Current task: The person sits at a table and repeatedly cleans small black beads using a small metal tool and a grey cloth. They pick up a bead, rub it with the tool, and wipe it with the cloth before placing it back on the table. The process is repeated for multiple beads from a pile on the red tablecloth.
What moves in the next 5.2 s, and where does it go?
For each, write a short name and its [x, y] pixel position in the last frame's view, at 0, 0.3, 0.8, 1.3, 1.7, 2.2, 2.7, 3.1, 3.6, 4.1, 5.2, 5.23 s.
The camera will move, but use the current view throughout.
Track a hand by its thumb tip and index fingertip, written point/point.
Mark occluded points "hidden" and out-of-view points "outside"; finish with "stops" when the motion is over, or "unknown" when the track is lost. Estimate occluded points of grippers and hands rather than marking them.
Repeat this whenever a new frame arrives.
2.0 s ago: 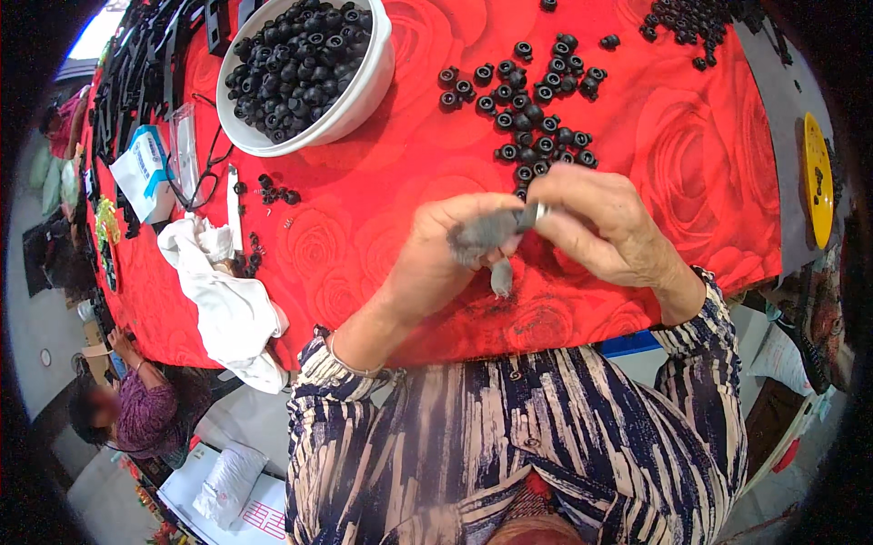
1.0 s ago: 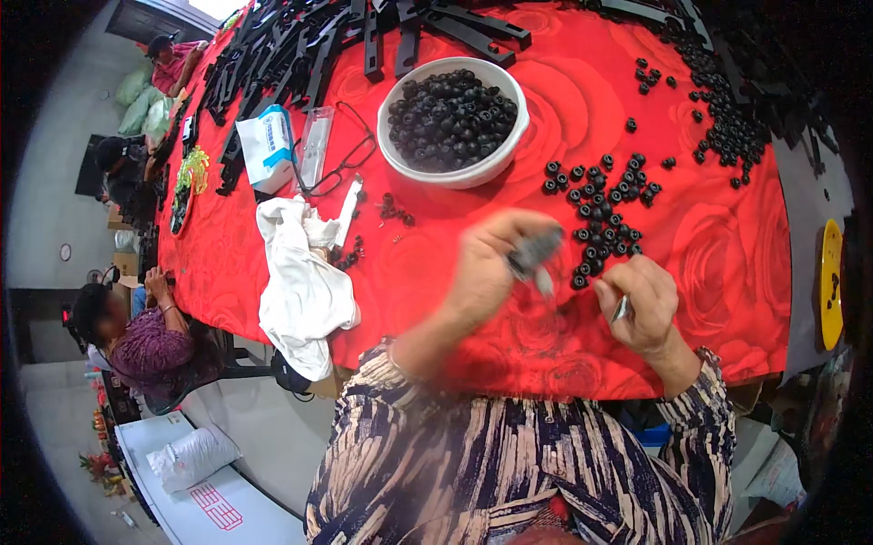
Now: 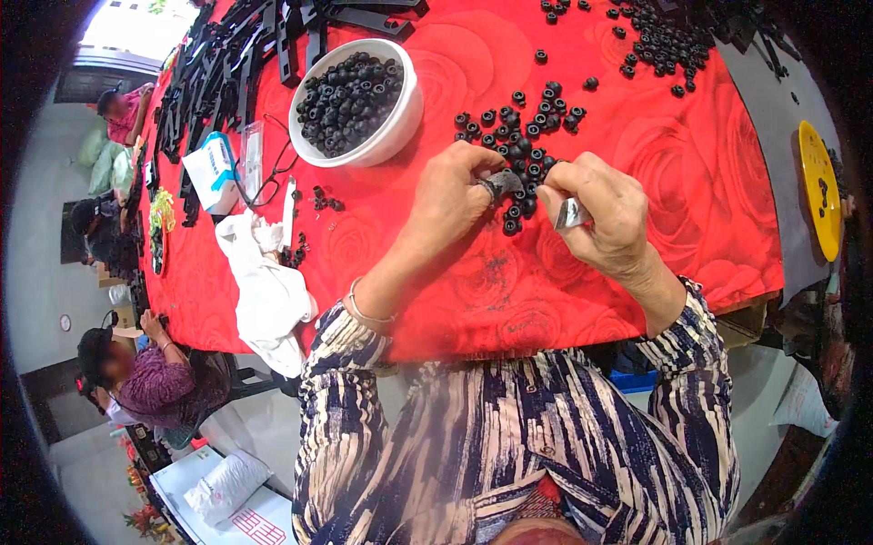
small metal blade tool: [569, 214] [561, 215] [554, 215] [551, 253] [554, 281] [555, 281] [529, 219] stops
black bead: hidden hidden [514, 210] [516, 239] [521, 243] [515, 232] [514, 235] [516, 236] [516, 238] [516, 240] [503, 225] [504, 227]
left hand: [500, 183]/[495, 168] [502, 188]/[493, 166] [491, 200]/[495, 180] [496, 233]/[518, 232] [508, 251]/[528, 240] [502, 240]/[519, 224] [502, 243]/[518, 224] [501, 244]/[519, 226] [496, 244]/[518, 225] [497, 243]/[520, 227] [486, 229]/[506, 211] [489, 231]/[509, 214]
right hand: [544, 194]/[557, 182] [539, 199]/[550, 186] [520, 225]/[517, 191] [519, 253]/[508, 224] [524, 264]/[516, 227] [524, 257]/[526, 231] [541, 227]/[530, 207] [538, 231]/[529, 213] [538, 232]/[528, 216] stops

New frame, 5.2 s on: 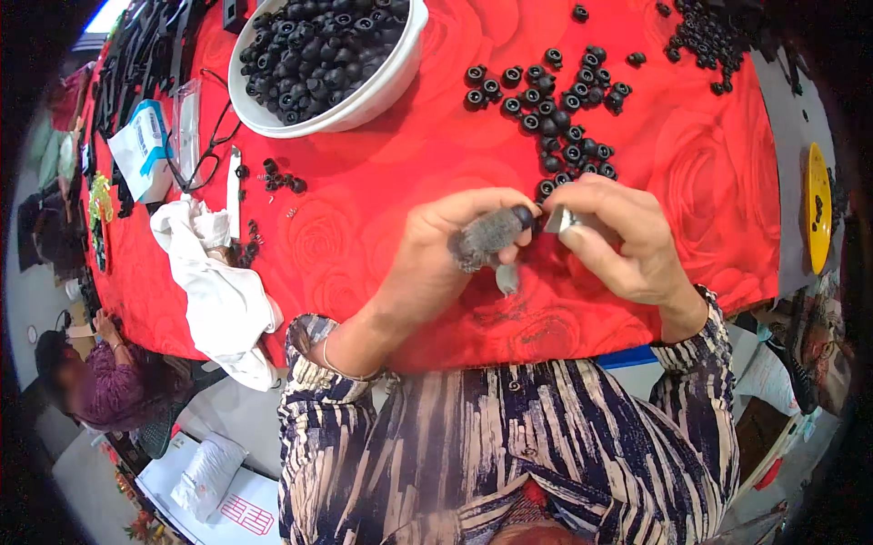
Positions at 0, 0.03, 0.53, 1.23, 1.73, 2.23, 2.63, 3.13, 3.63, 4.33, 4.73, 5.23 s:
small metal blade tool: [559, 219] [557, 219] [552, 215] [557, 247] [573, 294] [591, 243] [553, 211] [550, 215] [554, 223] [556, 238] [558, 234] [547, 220]
black bead: [522, 217] [523, 219] [532, 225] [524, 217] [542, 242] [533, 227] [534, 229] [534, 232] [539, 238] [543, 256] [546, 247] [534, 215]
left hand: [501, 220]/[526, 198] [505, 223]/[529, 202] [513, 229]/[537, 208] [505, 226]/[530, 205] [525, 241]/[549, 248] [516, 236]/[538, 221] [512, 234]/[537, 217] [510, 232]/[537, 222] [520, 242]/[541, 232] [518, 253]/[544, 240] [521, 237]/[544, 225] [505, 206]/[525, 192]
right hand: [568, 239]/[559, 217] [566, 235]/[557, 212] [561, 227]/[554, 202] [565, 252]/[554, 227] [550, 267]/[548, 229] [556, 252]/[561, 218] [568, 225]/[559, 198] [563, 229]/[554, 207] [566, 234]/[554, 215] [567, 243]/[553, 226] [568, 238]/[554, 220] [557, 229]/[542, 200]

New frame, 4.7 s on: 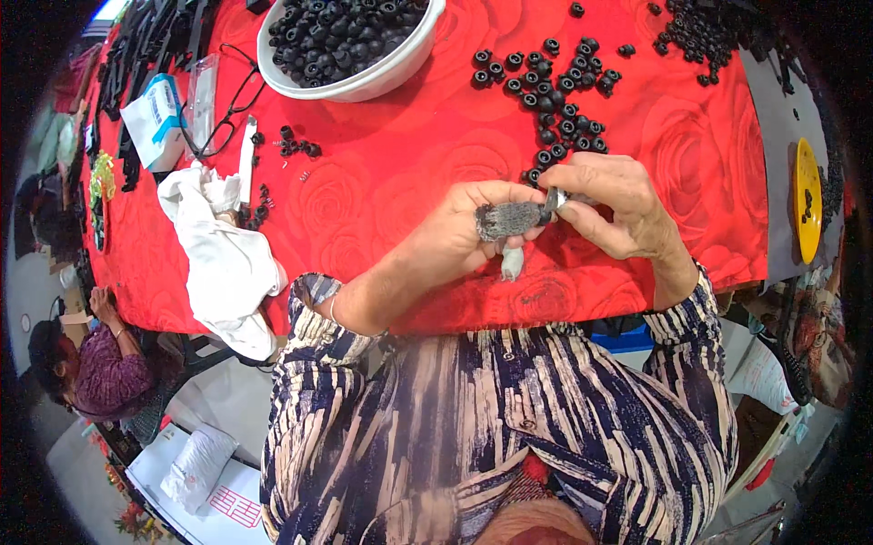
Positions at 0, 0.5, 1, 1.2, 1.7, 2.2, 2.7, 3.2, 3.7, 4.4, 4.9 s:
small metal blade tool: [555, 200] [545, 189] [577, 192] [589, 197] [578, 262] [590, 253] [556, 184] [548, 194] [582, 180] [596, 161] [594, 159]
black bead: [544, 214] [533, 185] [538, 186] [546, 188] [539, 216] [525, 192] [532, 199] [531, 198] [495, 160] hidden hidden
left hand: [521, 203]/[543, 194] [507, 176]/[524, 165] [525, 204]/[532, 173] [526, 207]/[534, 176] [522, 228]/[539, 209] [510, 203]/[527, 180] [519, 208]/[536, 190] [517, 208]/[534, 190] [486, 172]/[490, 143] [414, 107]/[419, 82] [516, 193]/[515, 173]
right hand: [565, 205]/[552, 186] [555, 198]/[541, 170] [545, 205]/[549, 178] [547, 206]/[550, 179] [546, 238]/[544, 201] [563, 241]/[560, 206] [562, 195]/[554, 171] [557, 206]/[550, 181] [566, 194]/[569, 162] [576, 170]/[585, 145] [576, 171]/[585, 140]

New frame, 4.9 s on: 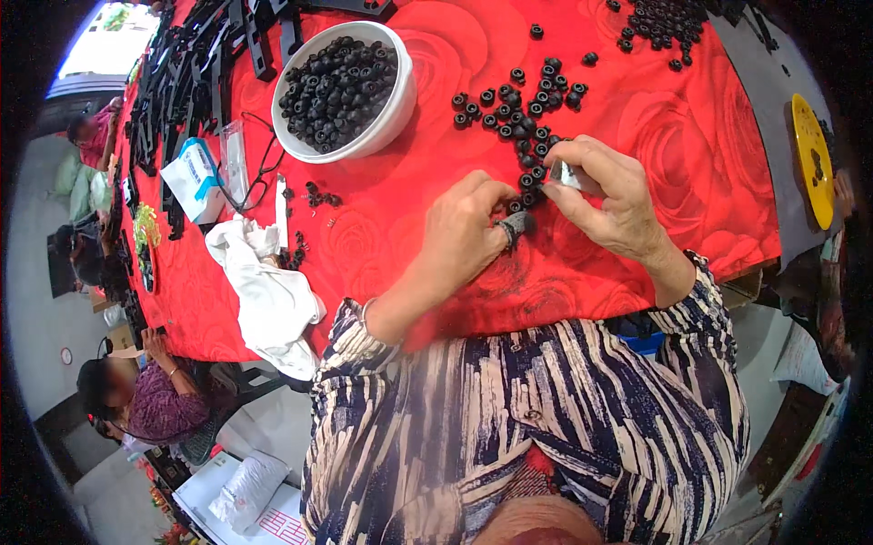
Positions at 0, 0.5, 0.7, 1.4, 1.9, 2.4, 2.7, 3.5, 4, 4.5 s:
small metal blade tool: [566, 174] [551, 216] [550, 223] [563, 236] [566, 238] [566, 240] [568, 262] [553, 198] [540, 200] [539, 201]
black bead: [514, 207] [524, 199] [526, 202] [536, 238] [536, 240] [531, 221] [530, 224] [512, 205] stops
left hand: [514, 215]/[510, 197] [503, 192]/[521, 185] [503, 192]/[526, 192] [518, 237]/[537, 235] [522, 239]/[537, 237] [517, 227]/[536, 222] [523, 231]/[544, 221] [504, 214]/[524, 199] [511, 220]/[529, 203] [511, 219]/[528, 206]
right hand: [552, 189]/[554, 160] [546, 222]/[538, 190] [545, 227]/[533, 196] [536, 258]/[531, 224] [538, 255]/[534, 226] [538, 242]/[532, 210] [538, 247]/[535, 211] [555, 212]/[542, 194] [547, 208]/[539, 192] [548, 210]/[539, 195]

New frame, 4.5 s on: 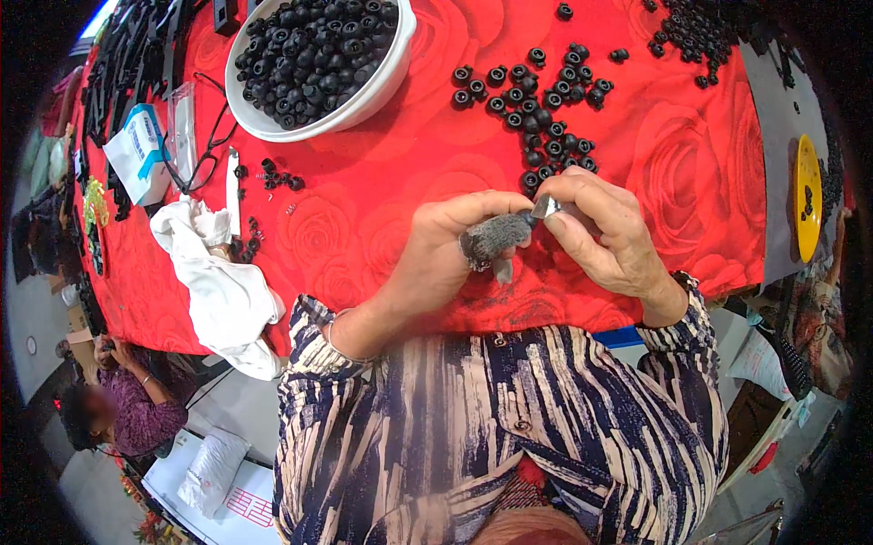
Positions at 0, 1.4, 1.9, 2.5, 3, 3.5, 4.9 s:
small metal blade tool: [546, 207] [545, 199] [544, 204] [521, 242] [551, 249] [573, 272] [568, 286]
black bead: [525, 219] [526, 211] [524, 213] [510, 190] [535, 224] [531, 218] [533, 228]
left hand: [512, 226]/[531, 210] [504, 222]/[527, 199] [508, 221]/[528, 204] [491, 198]/[515, 184] [511, 223]/[537, 224] [512, 216]/[532, 204] [515, 236]/[533, 214]
right hand: [554, 218]/[546, 201] [553, 211]/[546, 191] [551, 217]/[544, 195] [538, 240]/[532, 222] [538, 249]/[541, 209] [538, 239]/[550, 222] [542, 249]/[545, 223]

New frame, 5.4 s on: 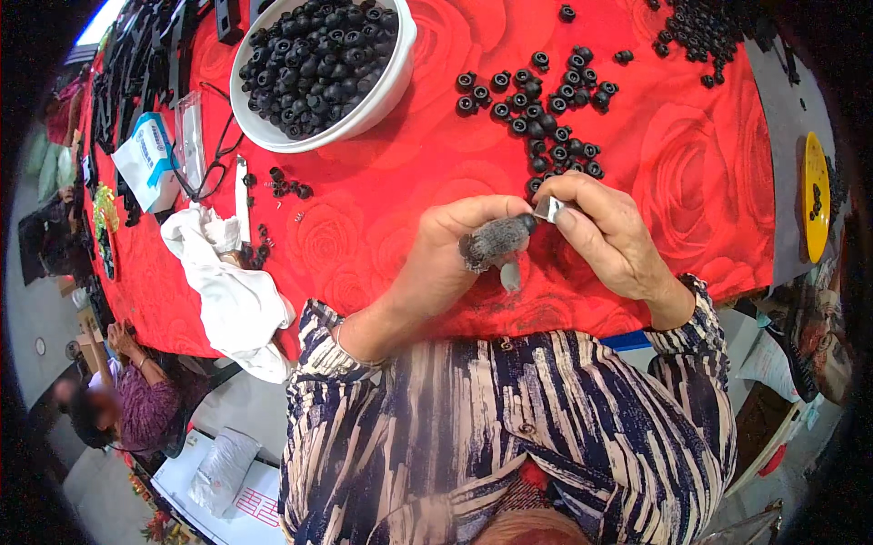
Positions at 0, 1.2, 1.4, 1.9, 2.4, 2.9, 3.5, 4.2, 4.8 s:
small metal blade tool: [548, 210] [543, 215] [536, 228] [549, 245] [570, 269] [577, 242] [614, 195] [597, 203] [574, 248]
black bead: [533, 213] [533, 213] [533, 213] [533, 213] [533, 213] [533, 213] [533, 213] [538, 211] [551, 232]
left hand: [515, 233]/[532, 216] [515, 231]/[533, 220] [508, 222]/[526, 212] [520, 231]/[542, 219] [505, 218]/[518, 203] [306, 103]/[275, 65] [523, 187]/[515, 167] [514, 215]/[527, 197] [520, 223]/[543, 213]
right hand: [561, 215]/[545, 200] [552, 223]/[545, 208] [547, 238]/[539, 221] [545, 248]/[542, 213] [542, 237]/[553, 228] [555, 214]/[569, 208] [589, 171]/[596, 165] [573, 185]/[589, 174] [558, 239]/[548, 209]

